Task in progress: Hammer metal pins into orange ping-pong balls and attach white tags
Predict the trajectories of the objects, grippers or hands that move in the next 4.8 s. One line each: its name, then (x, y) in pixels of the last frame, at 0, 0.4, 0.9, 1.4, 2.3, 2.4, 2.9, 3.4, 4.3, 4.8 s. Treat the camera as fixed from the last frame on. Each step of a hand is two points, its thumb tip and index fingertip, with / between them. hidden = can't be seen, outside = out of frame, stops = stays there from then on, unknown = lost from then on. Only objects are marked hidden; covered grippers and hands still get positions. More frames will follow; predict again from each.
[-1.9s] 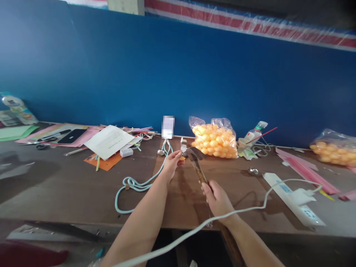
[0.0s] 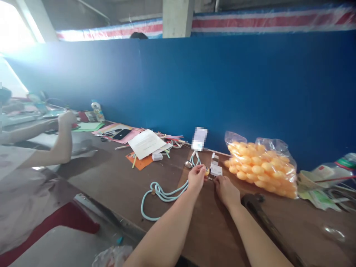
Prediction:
orange ball with metal fitting: (206, 172) (207, 172) (207, 172) (210, 171) (212, 173) stops
left hand: (206, 166)/(205, 165) (206, 165)/(204, 166) (207, 166)/(206, 165) (209, 168)/(210, 165) (212, 171)/(212, 168) (212, 172)/(212, 167) (214, 173)/(214, 166) stops
right hand: (215, 179)/(215, 181) (218, 180)/(217, 181) (217, 175)/(216, 178) (222, 173)/(221, 177) (219, 175)/(218, 175) (219, 175)/(218, 175) (221, 175)/(220, 176) stops

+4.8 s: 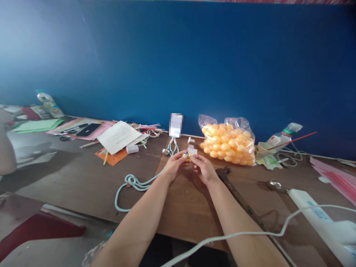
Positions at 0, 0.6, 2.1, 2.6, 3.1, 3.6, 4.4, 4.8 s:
right hand: (192, 158)/(193, 159) (192, 158)/(193, 159) (192, 157)/(193, 159) (191, 157)/(193, 159) (190, 158)/(194, 159) (192, 156)/(193, 160) (204, 153)/(207, 155) (232, 195)/(238, 195)

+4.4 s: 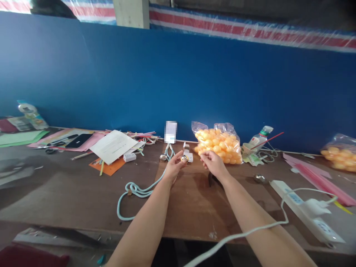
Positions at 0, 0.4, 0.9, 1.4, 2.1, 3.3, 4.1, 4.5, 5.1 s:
claw hammer with wooden handle: (221, 185) (230, 191) (216, 190) (207, 187) (211, 186) (237, 194) stops
orange ball with metal fitting: (184, 159) (184, 161) (186, 163) (186, 163) (186, 163) (177, 157) (179, 158) (181, 160) (185, 163)
left hand: (186, 160)/(183, 152) (186, 160)/(185, 158) (187, 160)/(187, 160) (187, 159)/(188, 160) (186, 160)/(187, 161) (179, 155)/(178, 157) (180, 156)/(179, 157) (179, 156)/(180, 158) (185, 159)/(184, 159)
right hand: (200, 155)/(202, 157) (227, 192)/(231, 191) (211, 185)/(210, 191) (205, 183)/(203, 187) (209, 184)/(210, 191) (197, 170)/(194, 170) (187, 163)/(188, 164) (193, 163)/(192, 165) (192, 165)/(191, 164)

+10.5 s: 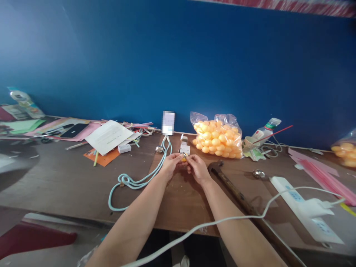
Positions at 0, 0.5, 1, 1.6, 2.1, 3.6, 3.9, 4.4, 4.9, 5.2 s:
claw hammer with wooden handle: (233, 191) (233, 191) (234, 193) (220, 184) (201, 181) (224, 185) (226, 184) (230, 190) stops
orange ball with metal fitting: (184, 157) (183, 157) (180, 155) (183, 155) (183, 157) (174, 151) (173, 151) (173, 151) (175, 151) (178, 152)
left hand: (185, 154)/(185, 156) (185, 154)/(185, 155) (178, 153)/(179, 153) (181, 154)/(182, 154) (181, 153)/(181, 154) (172, 149)/(173, 148) (171, 148)/(172, 149) (171, 148)/(171, 150) (173, 148)/(173, 149) (175, 151)/(175, 148)
right hand: (187, 156)/(189, 159) (187, 156)/(189, 159) (216, 166)/(218, 161) (218, 179)/(215, 184) (200, 175)/(198, 181) (222, 183)/(224, 184) (226, 184)/(227, 182) (180, 158)/(181, 159) (182, 155)/(182, 157) (185, 156)/(185, 157)

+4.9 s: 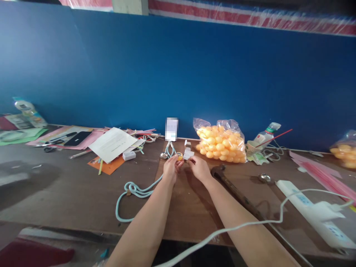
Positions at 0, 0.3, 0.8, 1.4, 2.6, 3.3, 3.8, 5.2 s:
orange ball with metal fitting: (180, 156) (183, 158) (187, 160) stops
left hand: (178, 154)/(178, 155) (180, 157)/(180, 154) (184, 159)/(185, 157) (187, 160)/(187, 157) (188, 159)/(187, 157) stops
right hand: (187, 160)/(187, 162) (191, 162)/(191, 162) (192, 163)/(192, 162) (192, 162)/(192, 161) (192, 162)/(193, 163) stops

